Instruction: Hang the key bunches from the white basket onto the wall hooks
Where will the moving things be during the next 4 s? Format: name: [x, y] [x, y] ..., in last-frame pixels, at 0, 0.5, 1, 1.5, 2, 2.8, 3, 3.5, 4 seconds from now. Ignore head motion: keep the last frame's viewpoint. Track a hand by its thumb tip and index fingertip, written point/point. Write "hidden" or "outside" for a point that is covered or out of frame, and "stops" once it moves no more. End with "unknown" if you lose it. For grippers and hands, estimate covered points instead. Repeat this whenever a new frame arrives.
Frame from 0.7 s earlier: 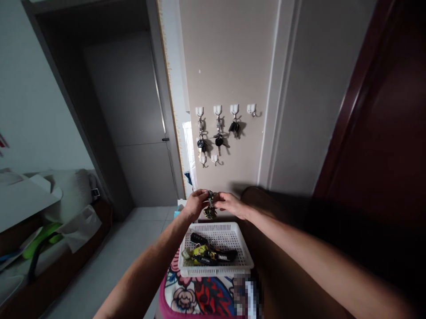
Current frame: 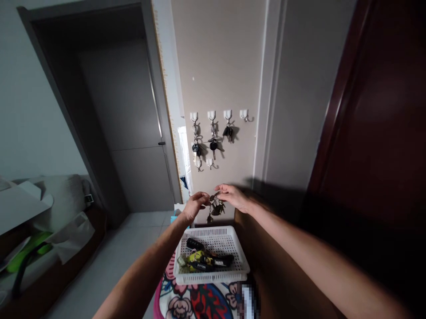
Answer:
metal keys on a large ring: [215, 206] [210, 209] [219, 251] [215, 253] [219, 252] [220, 203] [230, 167] [245, 134] [243, 139]
left hand: [207, 198]/[209, 198] [212, 197]/[214, 190] [205, 218]/[205, 214] [210, 254]/[216, 252] [212, 248]/[213, 249] [212, 197]/[212, 196] [211, 192]/[212, 190] [211, 188]/[213, 187] [200, 236]/[202, 233]
right hand: [218, 197]/[215, 192] [218, 197]/[215, 197] [217, 207]/[215, 206] [223, 247]/[218, 247] [225, 246]/[221, 246] [220, 187]/[220, 188] [233, 153]/[233, 153] [249, 120]/[246, 119] [220, 189]/[215, 185]

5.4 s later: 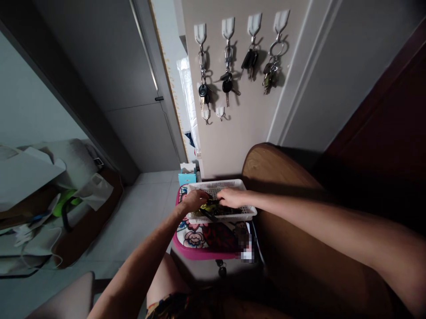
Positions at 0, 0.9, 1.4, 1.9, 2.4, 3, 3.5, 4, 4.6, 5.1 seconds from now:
key bunch with yellow-green charm: [210, 206] [212, 194] [219, 184] [222, 137] [220, 140] stops
black car fob with strap: [203, 195] [203, 195] [203, 195] [203, 195] [203, 195] [203, 195] [209, 198] [204, 196] [207, 196] [198, 181]
left hand: [204, 201]/[209, 200] [208, 183]/[209, 184] [211, 168]/[214, 168] [216, 146]/[216, 135] [209, 164]/[210, 155] [198, 198]/[206, 192] [207, 204]/[207, 197] [203, 199]/[208, 193] [207, 203]/[208, 189] [203, 186]/[199, 171]

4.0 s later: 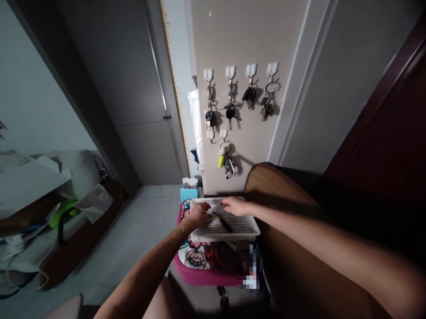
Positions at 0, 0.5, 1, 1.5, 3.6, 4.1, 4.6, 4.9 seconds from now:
carabiner key bunch with blue-black and silver keys: [210, 114] [210, 114] [210, 114] [210, 114] [210, 114] [210, 114] [212, 112] [206, 87]
black car fob with strap: [208, 212] [211, 212] [204, 197] [211, 163] [212, 157] stops
left hand: [206, 215]/[211, 209] [210, 220]/[211, 205] [207, 202]/[203, 187] [205, 169]/[204, 163] [214, 226]/[219, 220] [207, 187]/[209, 181] [219, 121]/[212, 118] [211, 90]/[210, 88]

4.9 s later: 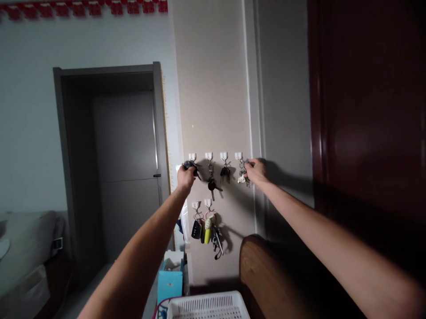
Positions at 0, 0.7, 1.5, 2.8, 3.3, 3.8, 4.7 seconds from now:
carabiner key bunch with blue-black and silver keys: [190, 167] [209, 186] hidden hidden hidden hidden hidden
small bunch of black keys: [225, 172] [224, 172] [222, 198] hidden hidden hidden hidden
metal keys on a large ring: [244, 175] [229, 205] [234, 256] hidden hidden hidden hidden
key bunch with yellow-green charm: [212, 233] [212, 233] [212, 233] [210, 229] [221, 226] [211, 265] outside
black car fob with strap: [196, 229] [196, 229] [196, 229] [195, 222] [196, 249] [190, 287] hidden
left hand: [194, 169]/[194, 167] [217, 190]/[215, 186] unknown
right hand: [244, 165]/[243, 163] [221, 181]/[223, 183] [228, 212]/[231, 217] [213, 215]/[211, 218] [215, 206]/[214, 208] [207, 245]/[203, 250] outside

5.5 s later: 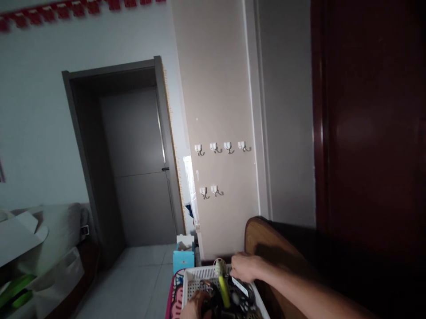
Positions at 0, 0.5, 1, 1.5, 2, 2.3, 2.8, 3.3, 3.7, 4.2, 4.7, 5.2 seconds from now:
carabiner key bunch with blue-black and silver keys: hidden hidden hidden hidden hidden hidden hidden [208, 285] [208, 265] [212, 257] [212, 251] [212, 244]
left hand: [205, 317]/[210, 302] [200, 272]/[201, 268] [202, 278]/[204, 273] [207, 303]/[212, 291] [210, 305]/[214, 292] [203, 300]/[211, 290] [207, 305]/[214, 295] [209, 282]/[209, 268] [203, 260]/[201, 251] [212, 261]/[210, 252] [212, 256]/[208, 246] [208, 251]/[208, 248]
right hand: [234, 272]/[239, 272] [225, 240]/[228, 249] [224, 271]/[231, 279] [228, 314]/[232, 313] [241, 286]/[239, 283] [233, 268]/[228, 272] [230, 298]/[228, 299] [224, 303]/[221, 297] [209, 274]/[212, 278] [209, 250]/[214, 255] [213, 251]/[214, 253] [219, 239]/[218, 244]

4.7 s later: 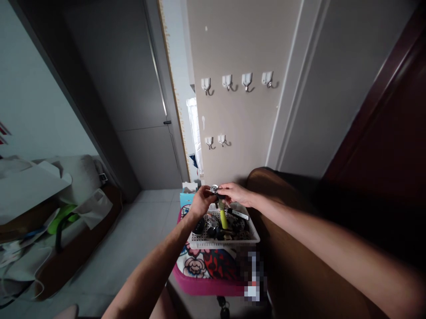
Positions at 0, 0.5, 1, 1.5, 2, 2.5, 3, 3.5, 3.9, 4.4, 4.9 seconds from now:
carabiner key bunch with blue-black and silver keys: [216, 193] [217, 189] [218, 190] [215, 188] [215, 179] [209, 118] stops
left hand: [216, 197]/[212, 190] [213, 193]/[212, 191] [217, 194]/[219, 188] [210, 180]/[212, 175] [206, 162]/[209, 156] [203, 150]/[204, 142] [206, 158]/[207, 151] [214, 230]/[218, 222] [213, 228]/[216, 223] [210, 215]/[215, 212] [210, 204]/[211, 201]
right hand: [217, 193]/[218, 195] [224, 184]/[223, 188] [220, 195]/[211, 185] [217, 184]/[215, 180] [211, 170]/[209, 175] [205, 101]/[205, 106] [211, 116]/[211, 118] [225, 225]/[219, 220] [231, 229]/[224, 227] [222, 221]/[222, 218] [221, 206]/[219, 208]

